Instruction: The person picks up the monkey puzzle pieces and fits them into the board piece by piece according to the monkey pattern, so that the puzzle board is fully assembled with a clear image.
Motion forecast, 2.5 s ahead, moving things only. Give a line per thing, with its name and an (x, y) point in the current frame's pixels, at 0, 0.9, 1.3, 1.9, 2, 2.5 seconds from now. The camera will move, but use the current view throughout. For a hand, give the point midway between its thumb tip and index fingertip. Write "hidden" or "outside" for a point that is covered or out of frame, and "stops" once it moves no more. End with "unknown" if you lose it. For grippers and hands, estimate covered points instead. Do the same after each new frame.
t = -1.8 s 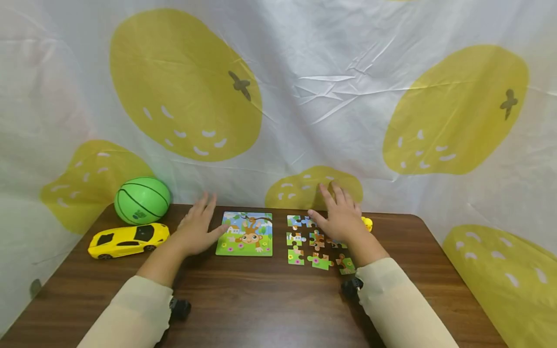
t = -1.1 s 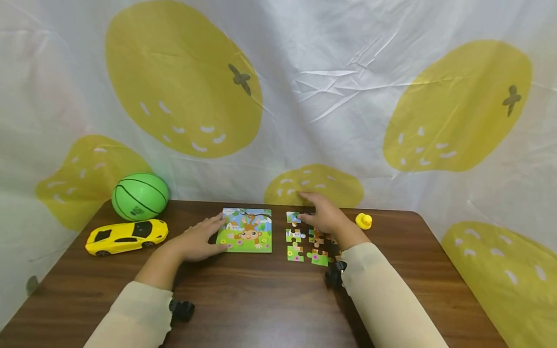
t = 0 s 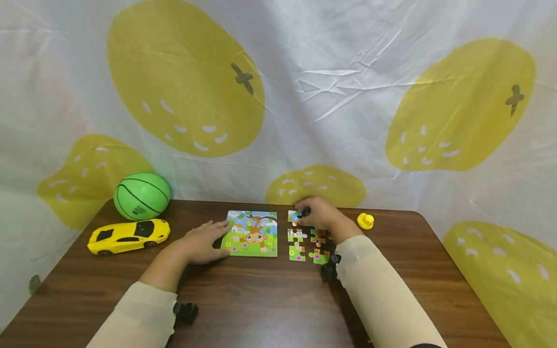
corner puzzle piece with sky and leaves: (296, 216) (254, 213) (240, 218) stops
right hand: (298, 213) (258, 213) (248, 217) (247, 218) (246, 218) (272, 206)

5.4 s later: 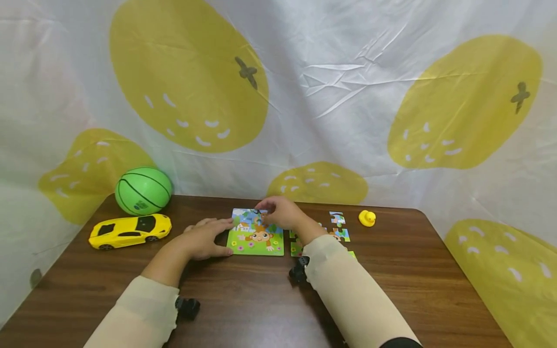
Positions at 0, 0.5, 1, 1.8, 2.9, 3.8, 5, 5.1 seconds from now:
right hand: (263, 212) (260, 212) (260, 214) (260, 216) (263, 205) (334, 206) stops

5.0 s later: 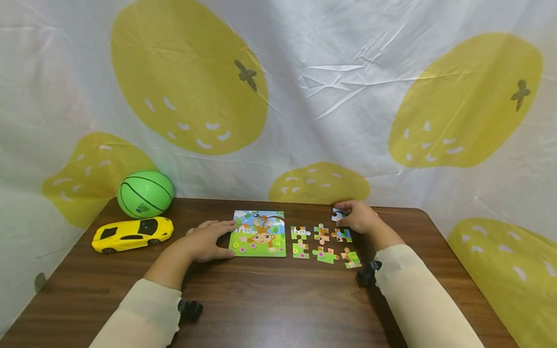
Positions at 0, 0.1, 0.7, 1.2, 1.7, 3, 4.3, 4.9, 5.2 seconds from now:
corner puzzle piece with sky and branch: (339, 215) (339, 214) (331, 212) (306, 208) (282, 213) (276, 217) stops
right hand: (335, 212) (335, 211) (328, 205) (305, 203) (283, 208) (275, 216) (297, 213) (303, 226) (303, 227)

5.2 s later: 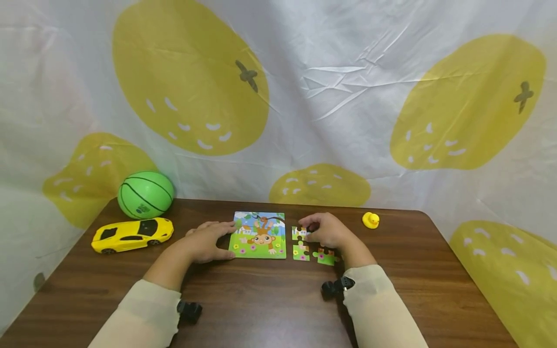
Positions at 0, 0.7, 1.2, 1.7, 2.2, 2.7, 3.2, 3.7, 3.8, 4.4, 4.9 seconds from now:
puzzle piece with white house: (300, 233) (300, 230) (284, 229) (260, 229) (245, 227) (244, 229) stops
right hand: (303, 228) (302, 225) (288, 221) (264, 224) (252, 222) (250, 227) (250, 229) (248, 229) (248, 229) (265, 214) (302, 216)

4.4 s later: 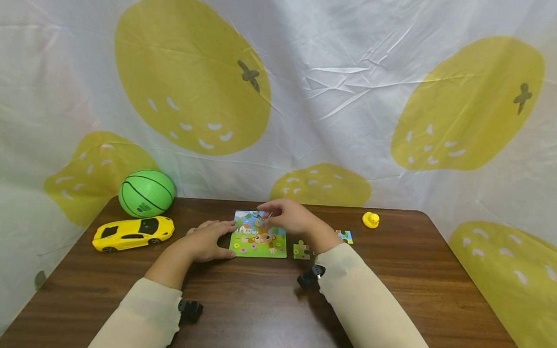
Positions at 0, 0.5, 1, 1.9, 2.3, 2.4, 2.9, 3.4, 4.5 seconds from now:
puzzle piece with monkey head: (322, 234) (322, 234) (322, 234) (323, 233) (320, 231) (320, 231) (316, 231) (298, 224) (263, 228)
right hand: (266, 213) (303, 215) (327, 223) (325, 229) (322, 226) (322, 226) (318, 221) (301, 215) (263, 220)

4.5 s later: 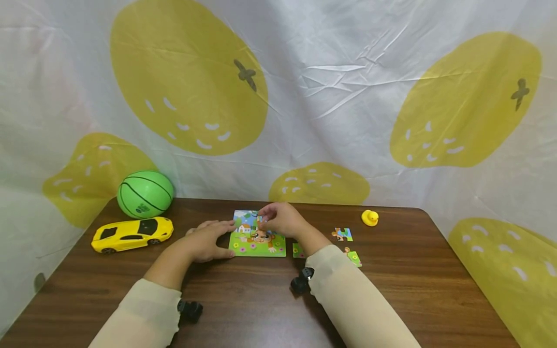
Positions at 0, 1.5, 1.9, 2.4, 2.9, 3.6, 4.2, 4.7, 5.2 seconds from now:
puzzle piece with monkey ear and sky: (343, 234) (343, 234) (343, 234) (343, 234) (343, 234) (342, 233) (341, 230) (316, 227) (288, 231)
right hand: (262, 219) (263, 221) (282, 215) (324, 215) (343, 224) (344, 229) (341, 226) (318, 220) (290, 225)

